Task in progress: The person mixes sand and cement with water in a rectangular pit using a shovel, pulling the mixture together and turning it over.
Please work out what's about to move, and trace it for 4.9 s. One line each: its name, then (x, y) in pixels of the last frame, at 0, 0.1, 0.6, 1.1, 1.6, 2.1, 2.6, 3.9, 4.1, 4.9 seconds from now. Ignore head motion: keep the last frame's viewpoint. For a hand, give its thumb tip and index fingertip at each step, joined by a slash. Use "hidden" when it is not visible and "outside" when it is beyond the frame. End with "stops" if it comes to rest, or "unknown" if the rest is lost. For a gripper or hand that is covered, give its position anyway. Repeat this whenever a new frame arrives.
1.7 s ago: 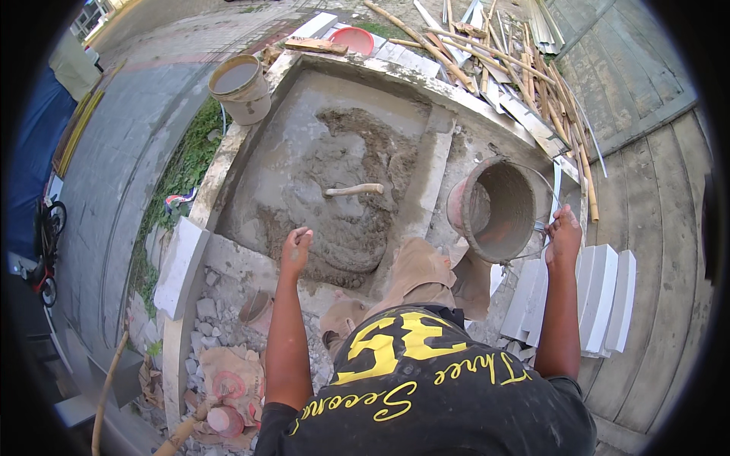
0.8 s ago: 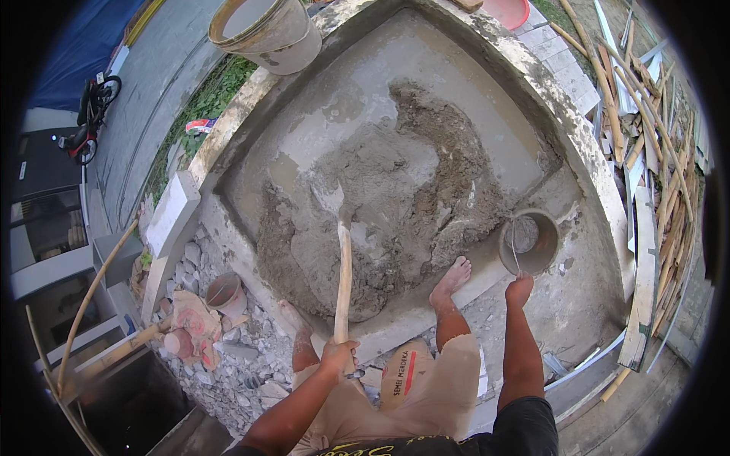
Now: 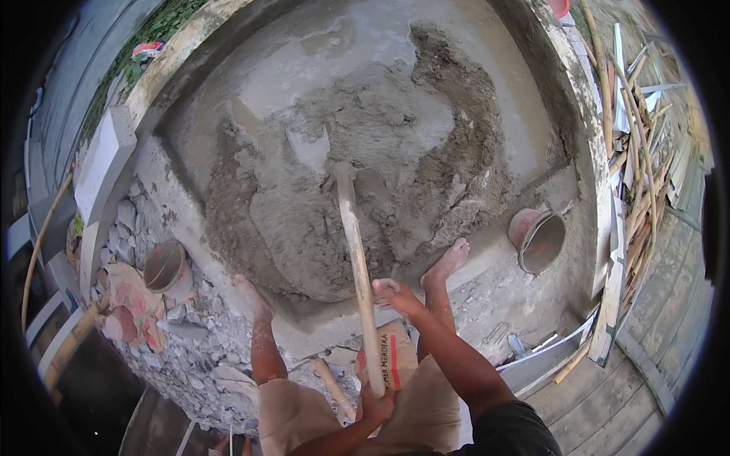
wooden-handled hoe (shovel): (357, 256) (368, 249) (430, 95) (416, 137) (390, 236) (384, 116) (375, 164) (447, 210) (421, 234) (447, 192)
left hand: (390, 388)/(385, 382) (393, 387)/(387, 379) (399, 253)/(388, 241) (413, 281)/(401, 267) (388, 387)/(377, 376) (387, 298)/(377, 285) (390, 311)/(382, 300) (420, 349)/(409, 336) (400, 376)/(387, 363) (416, 358)/(404, 343)
right hand: (381, 279)/(382, 284) (363, 273)/(368, 281) (397, 118)/(416, 119) (412, 136)/(424, 128) (383, 263)/(397, 253) (366, 161)/(391, 142) (368, 184)/(381, 176) (431, 229)/(433, 232) (406, 260)/(411, 259) (427, 229)/(434, 225)

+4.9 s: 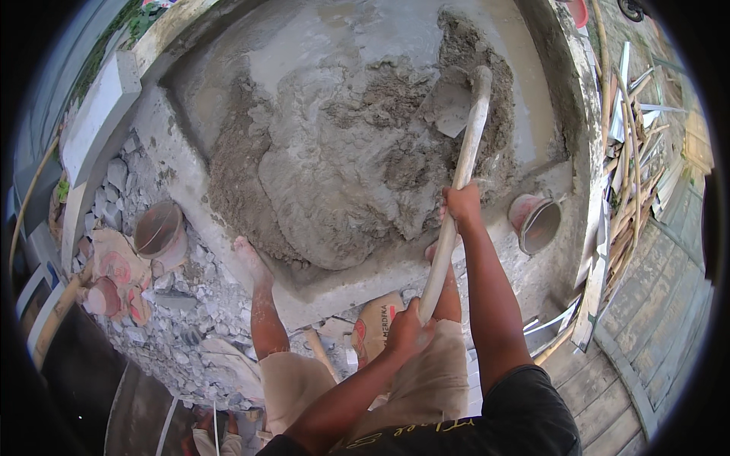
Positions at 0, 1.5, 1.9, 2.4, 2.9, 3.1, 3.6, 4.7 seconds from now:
wooden-handled hoe (shovel): (467, 162) (416, 164) (454, 168) (407, 205) (459, 175) (416, 242) (413, 257) (421, 170)
left hand: (430, 323)/(416, 309) (356, 323)/(346, 311) (364, 312)/(356, 295) (389, 351)/(377, 337) (426, 330)/(411, 316) (413, 362)/(399, 351) (409, 386)/(390, 372) (356, 318)/(348, 305)
right hand: (442, 196)/(448, 193) (370, 222)/(378, 219) (398, 210)/(405, 209) (392, 236)/(392, 238) (436, 207)/(436, 212) (406, 257)/(407, 259) (399, 266)/(403, 269) (373, 216)/(375, 217)

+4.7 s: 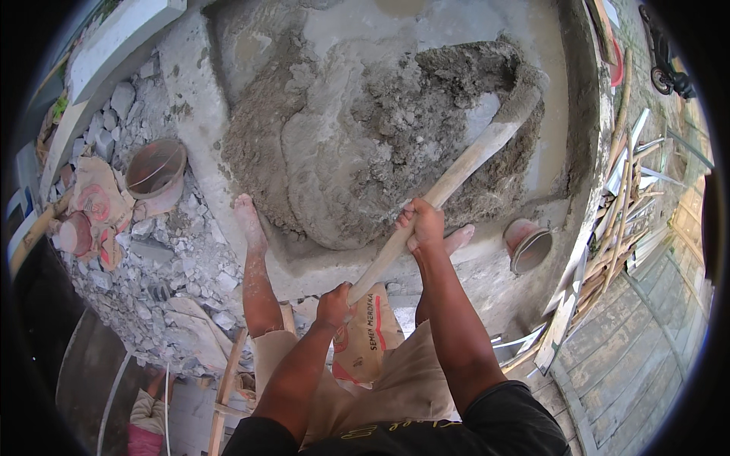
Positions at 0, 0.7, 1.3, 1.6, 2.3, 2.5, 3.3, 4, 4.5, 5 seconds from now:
wooden-handled hoe (shovel): (459, 172) (477, 168) (354, 226) (356, 229) (400, 236) (438, 217) (454, 134) (360, 254) (405, 258) (460, 175)
left hand: (355, 301)/(349, 286) (373, 297)/(367, 281) (368, 355)/(359, 344) (370, 366)/(359, 354) (375, 426)/(357, 403) (366, 393)/(353, 369) (368, 300)/(363, 285) (393, 381)/(382, 375) (470, 439)/(443, 388) (382, 329)/(376, 312)
right hand: (408, 203)/(410, 204) (433, 194)/(435, 197) (348, 253)/(350, 256) (345, 252)/(348, 256) (375, 279)/(378, 278) (389, 277)/(394, 273) (400, 181)/(404, 185) (355, 269)/(358, 273) (401, 270)/(404, 271) (420, 219)/(426, 215)

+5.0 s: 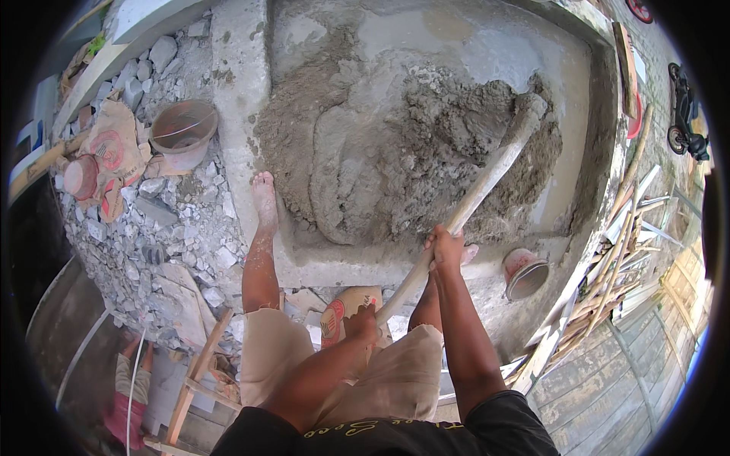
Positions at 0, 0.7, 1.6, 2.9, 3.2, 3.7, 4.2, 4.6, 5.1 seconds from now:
wooden-handled hoe (shovel): (477, 194) (449, 132) (350, 246) (512, 207) (531, 199) (386, 164) (335, 252) (385, 263) (500, 205)
left hand: (377, 330)/(373, 312) (388, 300)/(374, 284) (348, 370)/(336, 360) (374, 319)/(372, 301) (403, 326)/(398, 311) (371, 315)/(359, 304) (347, 378)/(339, 371) (432, 419)/(409, 375) (403, 372)/(396, 356)
right hand: (435, 227)/(441, 224) (419, 159)/(423, 163) (338, 257)/(340, 260) (457, 235)/(463, 232) (483, 227)/(485, 229) (369, 184)/(373, 184) (329, 271)/(330, 275) (377, 273)/(381, 275) (452, 265)/(458, 258)

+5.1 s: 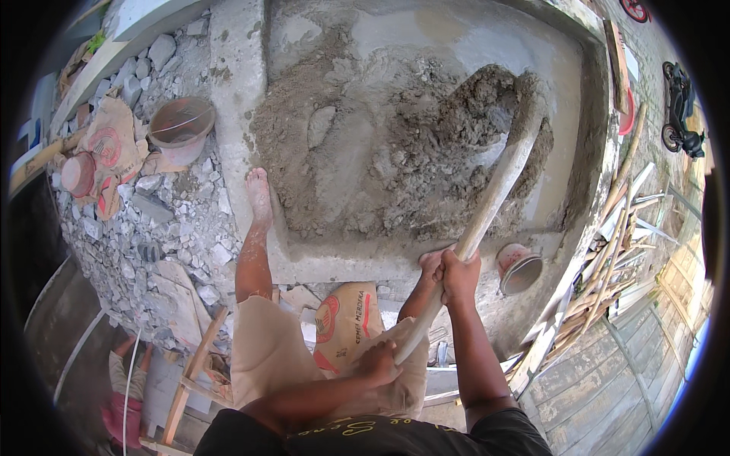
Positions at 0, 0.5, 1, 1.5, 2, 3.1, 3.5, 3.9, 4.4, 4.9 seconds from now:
wooden-handled hoe (shovel): (493, 196) (516, 180) (392, 172) (379, 240) (443, 249) (469, 142) (407, 176) (399, 225) (432, 247) (504, 209)
left hand: (399, 364)/(392, 348) (384, 297)/(383, 284) (403, 316)/(391, 300) (414, 362)/(405, 352) (495, 427)/(490, 388) (419, 302)/(418, 290) (447, 318)/(444, 313) (434, 363)/(430, 364) (498, 383)/(489, 368) (446, 391)/(438, 371)
right hand: (445, 253)/(451, 247) (453, 213)/(456, 219) (382, 193)/(390, 195) (375, 260)/(378, 266) (439, 277)/(440, 277) (435, 188)/(440, 188) (403, 201)/(414, 198) (397, 251)/(402, 256) (426, 258)/(430, 262) (473, 270)/(480, 259)

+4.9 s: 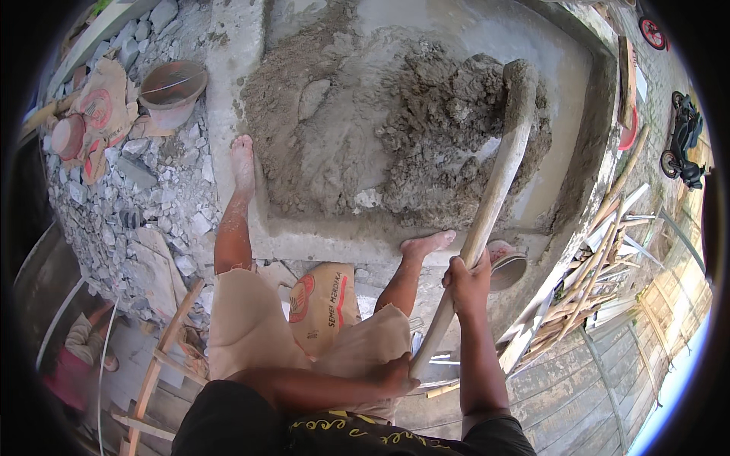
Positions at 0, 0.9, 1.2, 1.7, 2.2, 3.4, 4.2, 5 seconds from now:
wooden-handled hoe (shovel): (493, 199) (475, 209) (413, 212) (397, 231) (467, 251) (433, 148) (355, 230) (514, 211)
left hand: (417, 383)/(410, 361) (373, 309)/(367, 296) (344, 319)/(336, 307) (381, 350)/(367, 336) (452, 451)/(446, 406) (365, 308)/(366, 291) (360, 369)/(356, 365) (432, 402)/(423, 384)
right hand: (455, 258)/(463, 248) (448, 215)/(450, 218) (390, 221)/(390, 226) (381, 243)/(382, 246) (452, 275)/(455, 265) (395, 186)/(403, 184) (348, 249)/(356, 247) (471, 275)/(483, 254)

